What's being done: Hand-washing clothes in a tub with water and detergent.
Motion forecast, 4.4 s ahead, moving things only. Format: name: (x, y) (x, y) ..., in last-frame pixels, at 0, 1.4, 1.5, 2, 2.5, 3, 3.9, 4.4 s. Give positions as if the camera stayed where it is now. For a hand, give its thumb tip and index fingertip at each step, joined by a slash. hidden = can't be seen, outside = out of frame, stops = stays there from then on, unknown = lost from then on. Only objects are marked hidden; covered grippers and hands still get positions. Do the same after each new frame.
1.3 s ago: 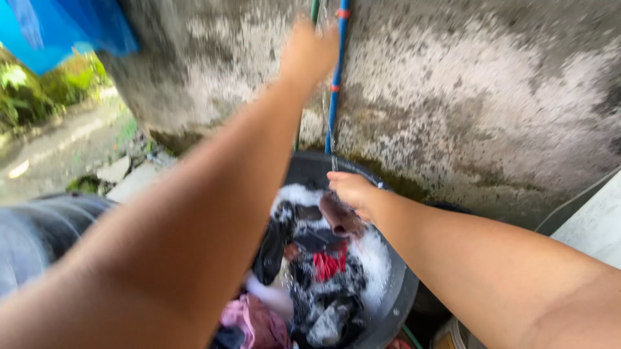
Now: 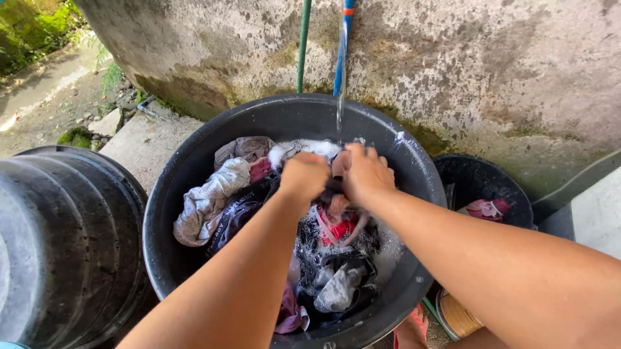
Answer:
brown and black bras bunch: (338, 189) (333, 231) (335, 233) (339, 246) (331, 220) (327, 207) (322, 159) (312, 183)
left hand: (321, 186)/(324, 175) (326, 215)/(275, 181) (331, 223)/(275, 178) (336, 304)/(319, 233) (333, 228)/(315, 184) (328, 207)/(317, 185) (281, 110)/(293, 110) (309, 186)/(314, 206)
right hand: (337, 166)/(346, 153) (334, 205)/(346, 187) (334, 209)/(344, 194) outside unknown

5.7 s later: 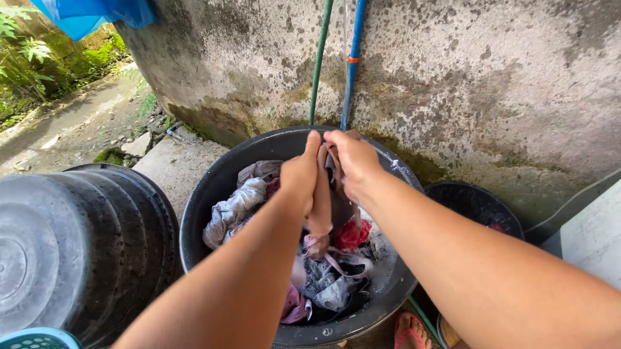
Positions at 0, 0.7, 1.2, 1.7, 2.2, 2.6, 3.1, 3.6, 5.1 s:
brown and black bras bunch: (325, 189) (353, 184) (346, 180) (342, 162) (350, 181) (360, 186) (347, 189) (362, 183) (340, 193)
left hand: (316, 135)/(322, 165) (336, 163)/(336, 167) (344, 179)/(329, 176) (334, 144)/(334, 141) (346, 178)/(341, 170) (344, 183)/(341, 170) (337, 191)/(314, 179) (358, 162)/(348, 165) (337, 198)/(331, 190)
right hand: (330, 130)/(333, 138) (369, 157)/(377, 161) (355, 191)/(359, 184) (351, 147)/(360, 151) (356, 197)/(361, 184) (377, 177)/(380, 155) (353, 222)/(375, 205) (371, 176)/(368, 158) (345, 216)/(352, 188)

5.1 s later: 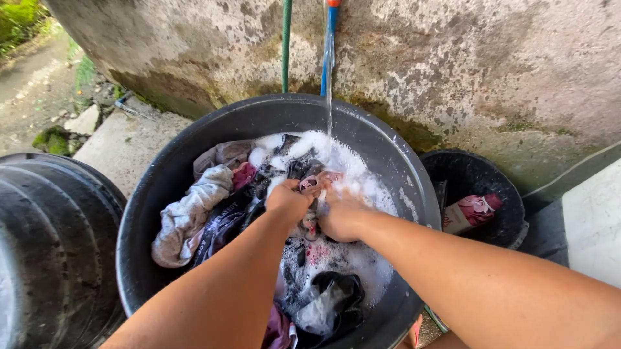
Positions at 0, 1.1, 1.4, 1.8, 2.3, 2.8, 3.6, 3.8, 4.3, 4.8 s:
brown and black bras bunch: (314, 192) (303, 104) (306, 132) (305, 176) (310, 176) (320, 132) (313, 140) (313, 94) (270, 120) (270, 82)
left hand: (311, 198)/(304, 188) (271, 39)/(271, 67) (266, 111)/(248, 105) (169, 102)/(181, 97) (327, 140)/(258, 85) (315, 109)/(220, 49) (111, 47)/(113, 61) (256, 19)/(259, 57) outside outside
right hand: (321, 222)/(328, 185) (316, 52)/(300, 43) (307, 75)/(298, 66) (322, 145)/(315, 130) (309, 122)/(300, 110) (304, 40)/(278, 13) (333, 54)/(327, 58) outside (336, 121)/(325, 117) outside

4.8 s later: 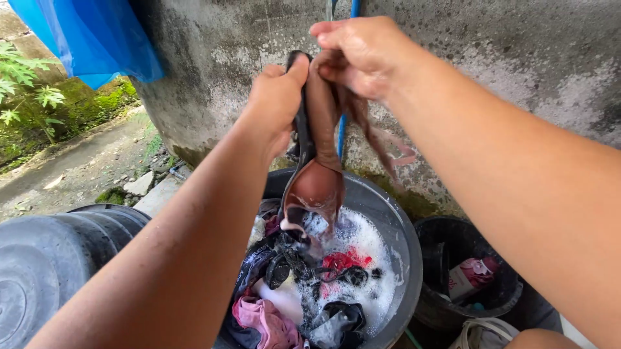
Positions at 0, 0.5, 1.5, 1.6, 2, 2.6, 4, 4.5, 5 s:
brown and black bras bunch: (315, 145) (315, 165) (342, 176) (341, 187) (344, 211) (350, 205) (337, 212) (348, 207) (371, 213)
left hand: (308, 60)/(301, 74) (295, 106)/(289, 106) (332, 169)/(326, 180) (331, 176)/(322, 186) (335, 235)/(328, 213) (353, 175)/(348, 170) (331, 189)/(321, 189) (339, 223)/(326, 216) (333, 127)/(333, 136)
right hand: (323, 41)/(318, 39) (356, 147)/(341, 169) (336, 164)/(327, 176) (334, 174)/(331, 192) (335, 239)/(341, 213) (364, 188)/(362, 196) (339, 188)/(351, 191) (341, 241)/(348, 226) (322, 153)/(328, 160)

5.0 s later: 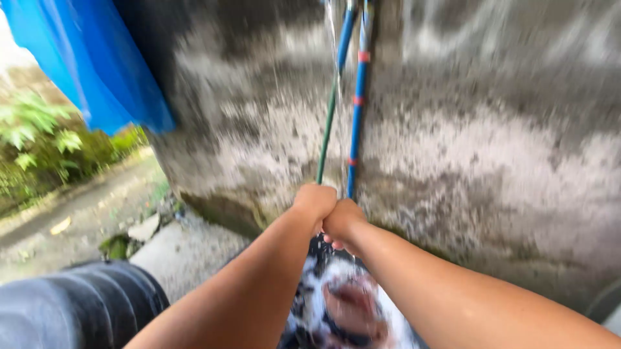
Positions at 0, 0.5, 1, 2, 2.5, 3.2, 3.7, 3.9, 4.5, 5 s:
brown and black bras bunch: (351, 308) (351, 308) (351, 308) (351, 308) (322, 319) (325, 319) outside outside (363, 338) (361, 324)
left hand: (329, 190)/(330, 198) outside outside (333, 73)/(317, 108) outside/(334, 308) outside/(331, 314) outside/(336, 344) outside/(357, 345) (357, 347)/(352, 331) (329, 310)/(337, 305)
right hand: (317, 220)/(324, 229) (351, 124)/(352, 129) (365, 196)/(367, 203) (377, 291)/(381, 297) (352, 315)/(349, 306) (334, 336)/(337, 334) outside outside (346, 326)/(353, 334) (347, 293)/(347, 300)

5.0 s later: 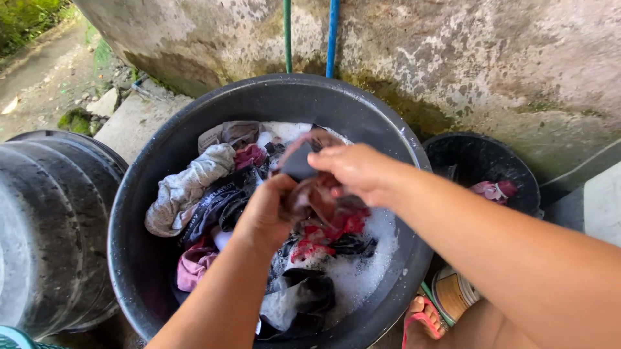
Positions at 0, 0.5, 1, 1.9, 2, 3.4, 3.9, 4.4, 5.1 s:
brown and black bras bunch: (315, 184) (304, 166) (308, 149) (303, 170) (298, 174) (306, 161) (304, 146) (303, 150) (323, 100)
left hand: (289, 178)/(299, 173) (314, 180)/(297, 165) (291, 101)/(307, 117) (319, 195)/(304, 153) (315, 202)/(302, 159) (308, 179)/(304, 159) (310, 180)/(291, 138) (309, 141)/(298, 132) (336, 71)/(304, 78)
right hand: (310, 158)/(311, 167) (324, 196)/(318, 155) (332, 106)/(312, 149) (315, 180)/(321, 154) (316, 193)/(317, 163) (330, 189)/(318, 174) (305, 179)/(301, 151) (312, 135)/(318, 121) (333, 52)/(305, 69)

